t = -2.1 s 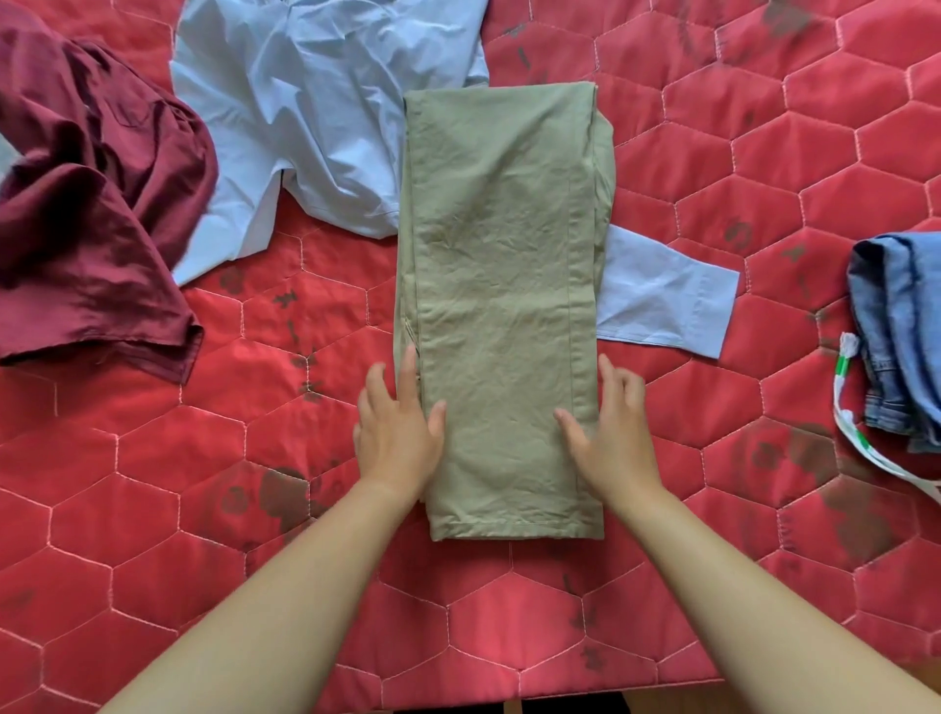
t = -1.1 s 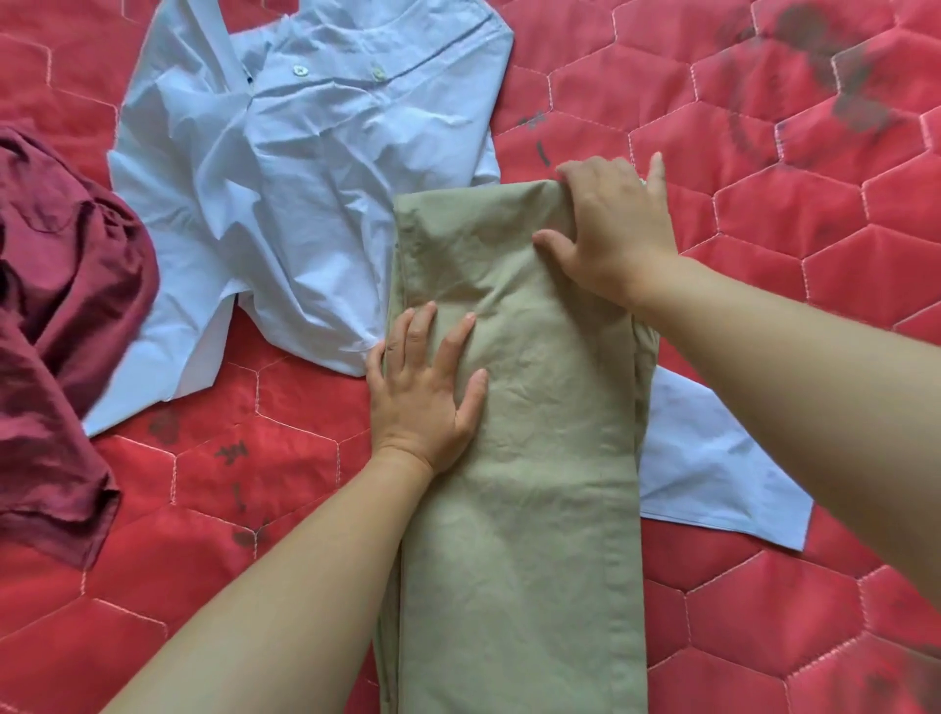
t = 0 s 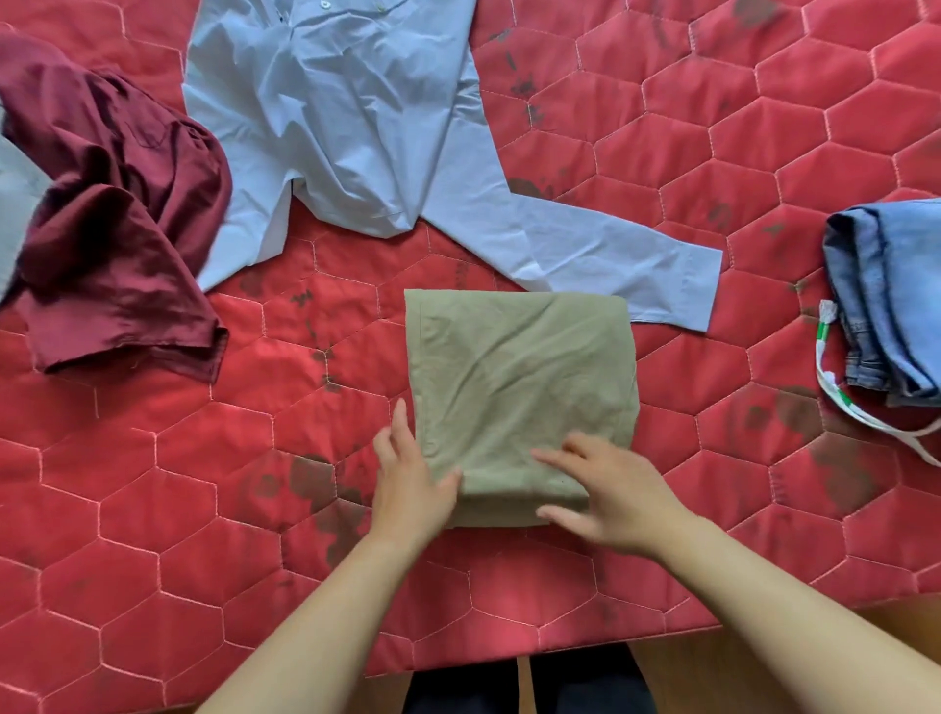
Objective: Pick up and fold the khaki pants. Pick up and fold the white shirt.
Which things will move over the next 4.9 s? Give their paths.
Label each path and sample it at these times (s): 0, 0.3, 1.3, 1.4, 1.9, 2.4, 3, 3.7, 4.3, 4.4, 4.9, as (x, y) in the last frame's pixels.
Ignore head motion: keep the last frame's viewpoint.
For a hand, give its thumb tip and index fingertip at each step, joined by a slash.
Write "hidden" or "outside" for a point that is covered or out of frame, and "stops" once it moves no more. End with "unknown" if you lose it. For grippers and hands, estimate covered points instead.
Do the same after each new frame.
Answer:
khaki pants: (522, 400) (517, 405) (526, 419) (559, 407) outside outside outside stops
white shirt: (353, 118) (353, 118) (353, 118) (353, 118) (353, 118) (353, 118) (353, 118) (353, 118) (366, 108) (372, 133) (368, 185)
left hand: (458, 463)/(400, 398) (493, 335)/(474, 282) (487, 370)/(449, 315) (523, 360)/(492, 299) outside outside (813, 236)/(777, 179) (211, 279)/(204, 258) (273, 242)/(285, 226) (276, 261)/(289, 251) (295, 286)/(294, 273)
right hand: (545, 505)/(530, 449) (520, 348)/(525, 297) (576, 394)/(629, 343) (621, 385)/(682, 331) outside outside (869, 252)/(875, 204) (286, 221)/(302, 183) (380, 220)/(361, 193) (409, 251)/(391, 229) (355, 241)/(362, 201)

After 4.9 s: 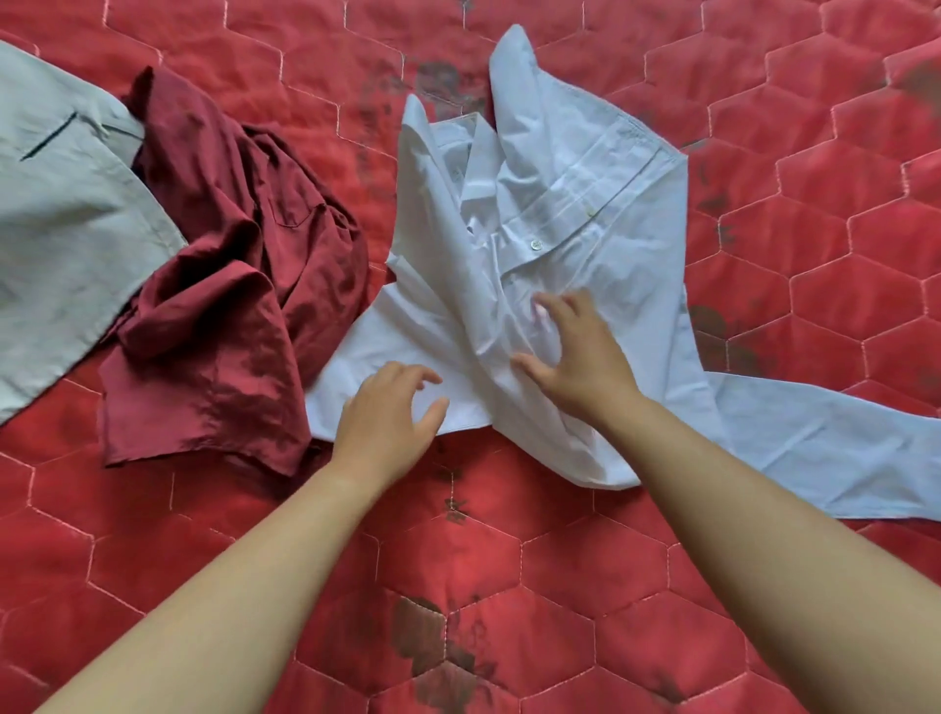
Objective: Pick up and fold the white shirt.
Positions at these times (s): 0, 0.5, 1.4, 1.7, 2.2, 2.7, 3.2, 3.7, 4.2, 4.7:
white shirt: (544, 294) (566, 360) (578, 434) (579, 437) (577, 437) hidden hidden hidden hidden hidden
left hand: (442, 399)/(439, 380) (434, 397)/(419, 366) (431, 336)/(421, 312) (501, 267)/(480, 255) (463, 290)/(448, 284) unknown
right hand: (518, 355)/(529, 309) (646, 457)/(634, 432) (592, 351)/(598, 324) (579, 276)/(601, 229) (570, 276)/(568, 223) unknown

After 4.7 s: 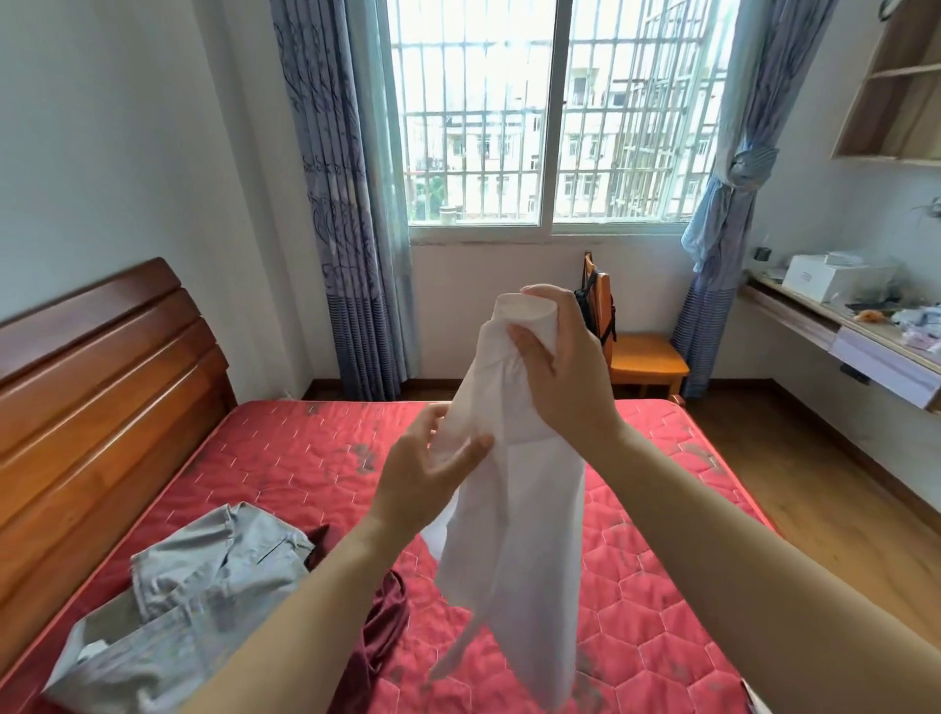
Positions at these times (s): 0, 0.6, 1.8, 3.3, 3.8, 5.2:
white shirt: (515, 508) (553, 568) (592, 555) (523, 672) (525, 690) (489, 658)
left hand: (488, 434)/(472, 420) (537, 529)/(514, 483) (500, 498)/(483, 517) (485, 660)/(477, 644) outside/(485, 698) outside
right hand: (517, 325)/(526, 299) (550, 379)/(560, 347) (667, 383)/(681, 354) (536, 637)/(545, 616) outside/(559, 711) (463, 707)/(460, 700)

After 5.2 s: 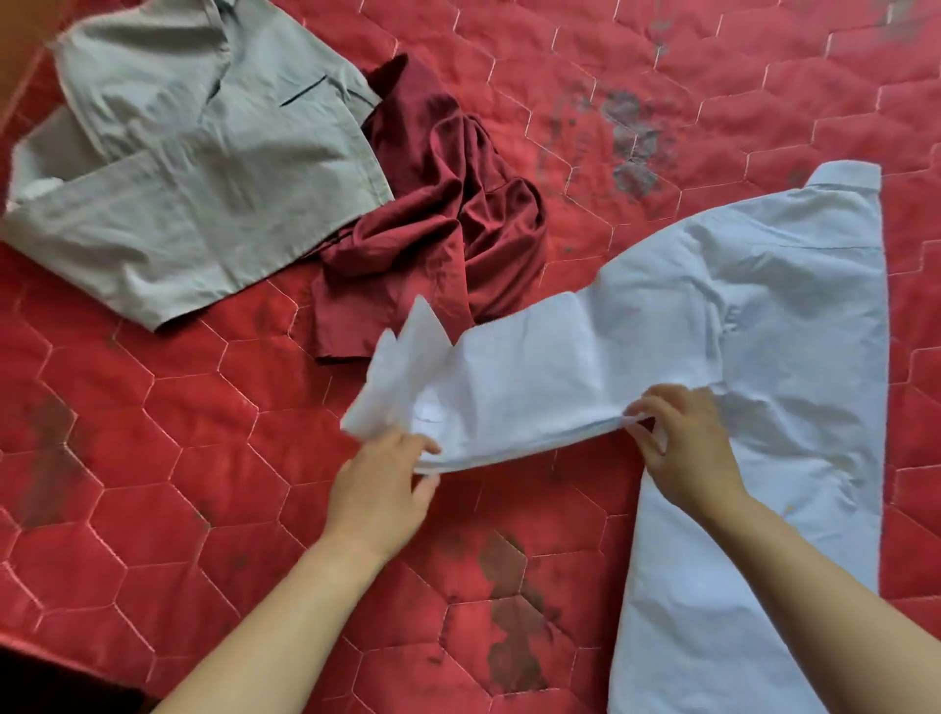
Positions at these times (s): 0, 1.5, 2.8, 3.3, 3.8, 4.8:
white shirt: (750, 397) (766, 448) (776, 473) (768, 467) (794, 488) (790, 494)
left hand: (441, 470)/(443, 450) (439, 404)/(450, 403) (652, 448)/(637, 425) (671, 447)/(647, 406) (722, 505)/(700, 440) (733, 529)/(731, 475)
right hand: (634, 428)/(633, 416) (626, 464)/(637, 415) (781, 480)/(786, 484) (766, 479)/(772, 469) (816, 661)/(817, 656) (811, 544)/(814, 537)

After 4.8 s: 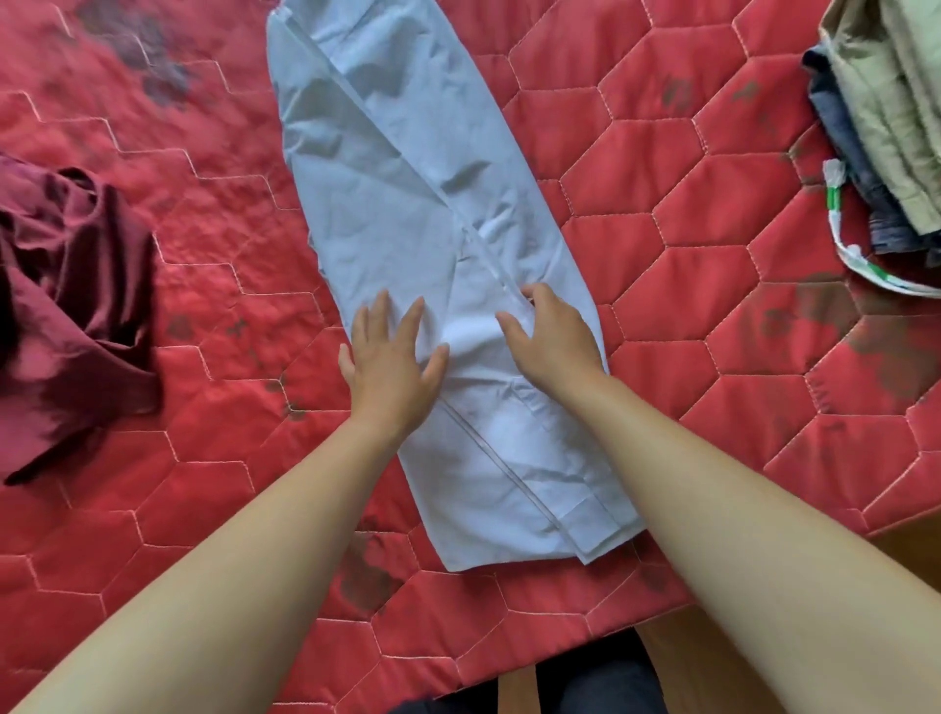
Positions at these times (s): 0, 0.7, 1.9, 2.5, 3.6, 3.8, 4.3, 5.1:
white shirt: (448, 280) (430, 242) (408, 231) (411, 259) (321, 88) (361, 113) (388, 186) (417, 269)
left hand: (441, 343)/(418, 297) (319, 126)/(289, 82) (385, 279)/(368, 245) (455, 389)/(451, 348) (231, 173)/(243, 152) (272, 166)/(246, 152) (350, 322)/(309, 271) (348, 270)/(339, 271)
right hand: (501, 306)/(519, 294) (430, 157)/(447, 124) (469, 293)/(480, 246) (548, 396)/(557, 346) (512, 74)/(500, 56) (492, 80)/(512, 65) (489, 272)/(502, 203) (456, 214)/(459, 187)

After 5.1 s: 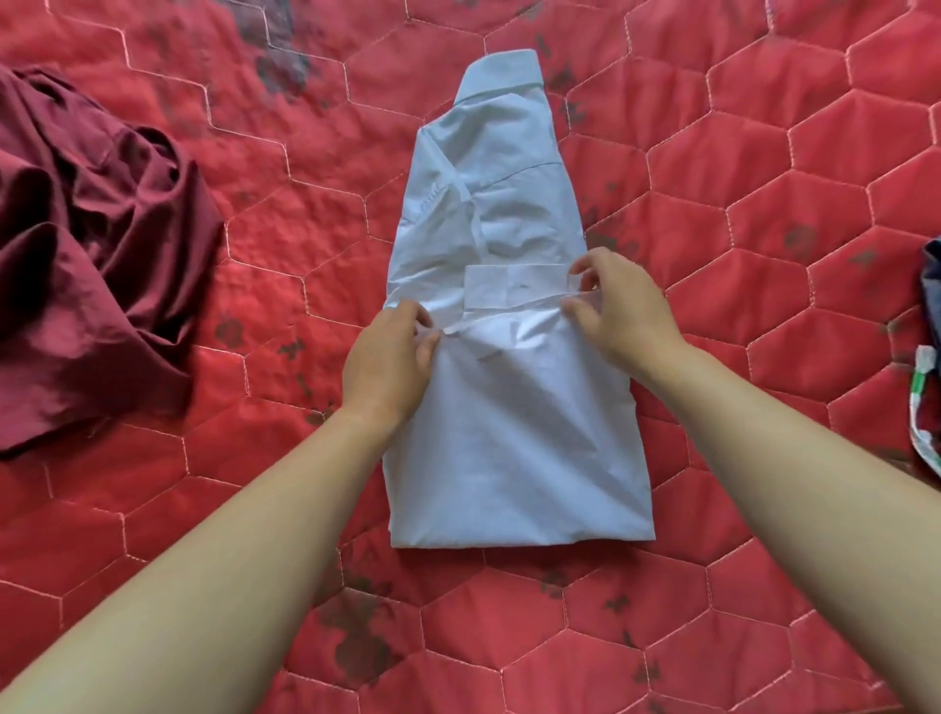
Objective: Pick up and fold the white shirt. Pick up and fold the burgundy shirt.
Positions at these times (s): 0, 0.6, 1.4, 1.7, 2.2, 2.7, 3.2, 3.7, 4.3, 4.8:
white shirt: (507, 346) (502, 319) (488, 278) (489, 270) (508, 351) (513, 379) (502, 378) (504, 428) (569, 407) (569, 407)
burgundy shirt: (96, 258) (96, 258) (96, 258) (96, 258) (96, 258) (96, 258) (96, 258) (96, 258) (96, 258) (117, 282)
left hand: (436, 329)/(424, 324) (421, 209)/(415, 184) (436, 367)/(437, 318) (431, 481)/(436, 435) (399, 553)/(405, 537) (407, 303)/(372, 262) (455, 375)/(398, 319) (439, 484)/(391, 424) (74, 458)/(57, 412) outside
right hand: (563, 302)/(572, 275) (562, 135)/(567, 94) (528, 359)/(525, 319) (557, 464)/(544, 420) (588, 503)/(586, 507) (608, 273)/(618, 244) (563, 352)/(589, 300) (575, 437)/(600, 382) (141, 414)/(165, 350) (153, 409)/(139, 377)

